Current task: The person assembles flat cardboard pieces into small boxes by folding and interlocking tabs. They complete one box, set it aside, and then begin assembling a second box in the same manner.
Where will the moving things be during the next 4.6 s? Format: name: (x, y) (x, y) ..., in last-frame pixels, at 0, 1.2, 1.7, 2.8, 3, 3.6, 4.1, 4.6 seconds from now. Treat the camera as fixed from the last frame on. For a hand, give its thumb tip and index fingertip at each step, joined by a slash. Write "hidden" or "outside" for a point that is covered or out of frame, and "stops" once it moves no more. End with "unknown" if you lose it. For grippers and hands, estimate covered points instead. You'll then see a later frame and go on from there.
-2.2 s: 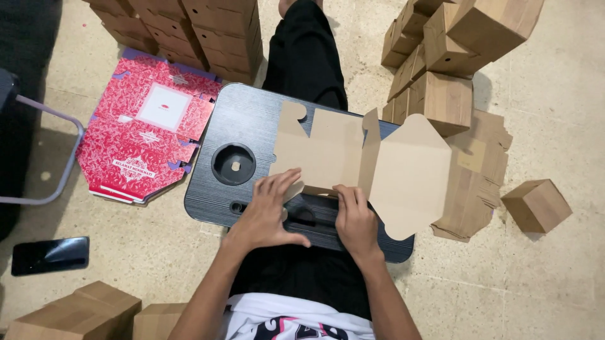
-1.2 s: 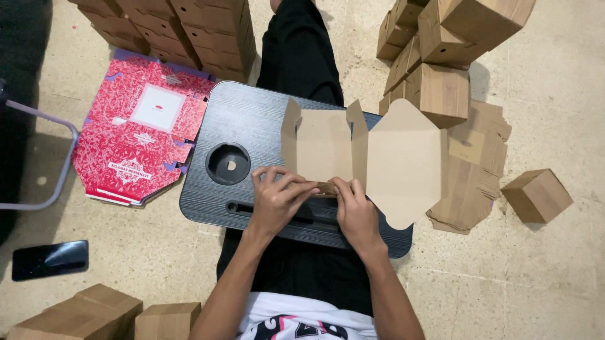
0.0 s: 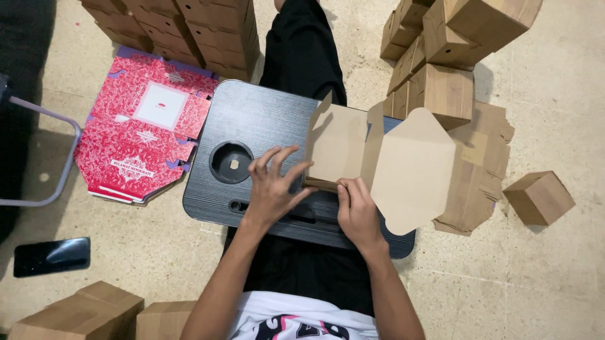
brown folding cardboard box: (364, 157) (343, 163) (337, 164) stops
left hand: (310, 187)/(312, 164) (338, 204)/(341, 203) (317, 208)/(329, 203) (334, 200)/(331, 200) (335, 199)/(331, 199) (337, 202)/(334, 200) (329, 218)/(344, 214) (306, 232)/(321, 216)
right hand: (341, 185)/(335, 188) (341, 241)/(347, 221) (347, 226)/(342, 203) (366, 220)/(366, 215) (373, 205)/(376, 203) (356, 205)/(352, 189) (355, 202)/(357, 202) (356, 195)/(359, 207)

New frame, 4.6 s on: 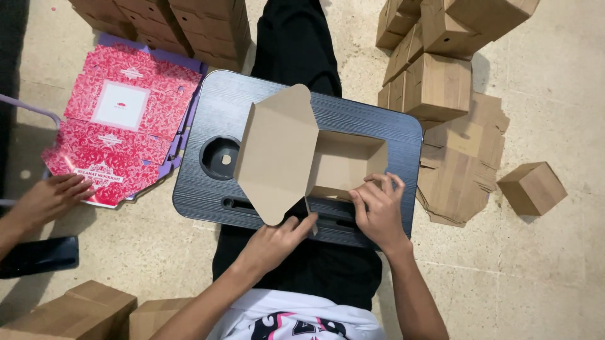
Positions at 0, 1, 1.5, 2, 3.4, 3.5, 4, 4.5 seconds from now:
brown folding cardboard box: (326, 159) (322, 158) (329, 141) (333, 134) (342, 127) (343, 127) (343, 136) (344, 138)
left hand: (299, 228)/(315, 211) (321, 199)/(332, 187) (317, 177)/(319, 162) (306, 151)/(310, 137) (285, 94)/(295, 73) (291, 99)/(301, 76) (301, 107)/(306, 82) (316, 107)/(316, 88)
right hand: (350, 189)/(353, 202) (343, 195)/(342, 202) (318, 216)/(321, 184) (387, 154)/(403, 134) (436, 116)/(407, 96) (433, 121)/(404, 103) (406, 119)/(399, 115) (378, 141)/(405, 99)

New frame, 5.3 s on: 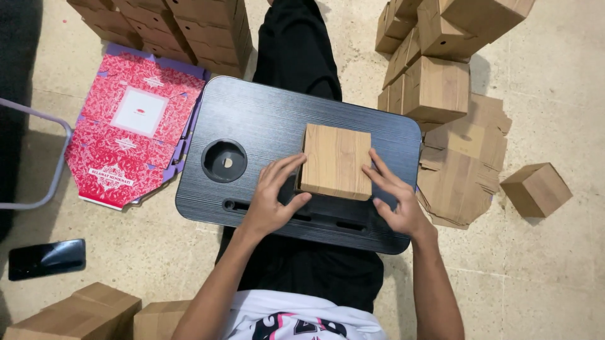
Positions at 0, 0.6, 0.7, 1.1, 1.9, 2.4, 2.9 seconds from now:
brown folding cardboard box: (337, 161) (334, 158) (333, 157) (333, 156) (334, 157) (354, 154) (463, 90)
left hand: (311, 193)/(306, 158) (306, 187)/(309, 177) (306, 185)/(310, 178) (305, 175)/(305, 160) (319, 154)/(294, 116) (329, 144)/(320, 114) (320, 175)/(325, 163)
right hand: (369, 199)/(362, 167) (355, 194)/(352, 180) (355, 193)/(352, 181) (373, 177)/(375, 155) (363, 162)/(372, 135) (385, 172)/(389, 140) (504, 102)/(485, 97)

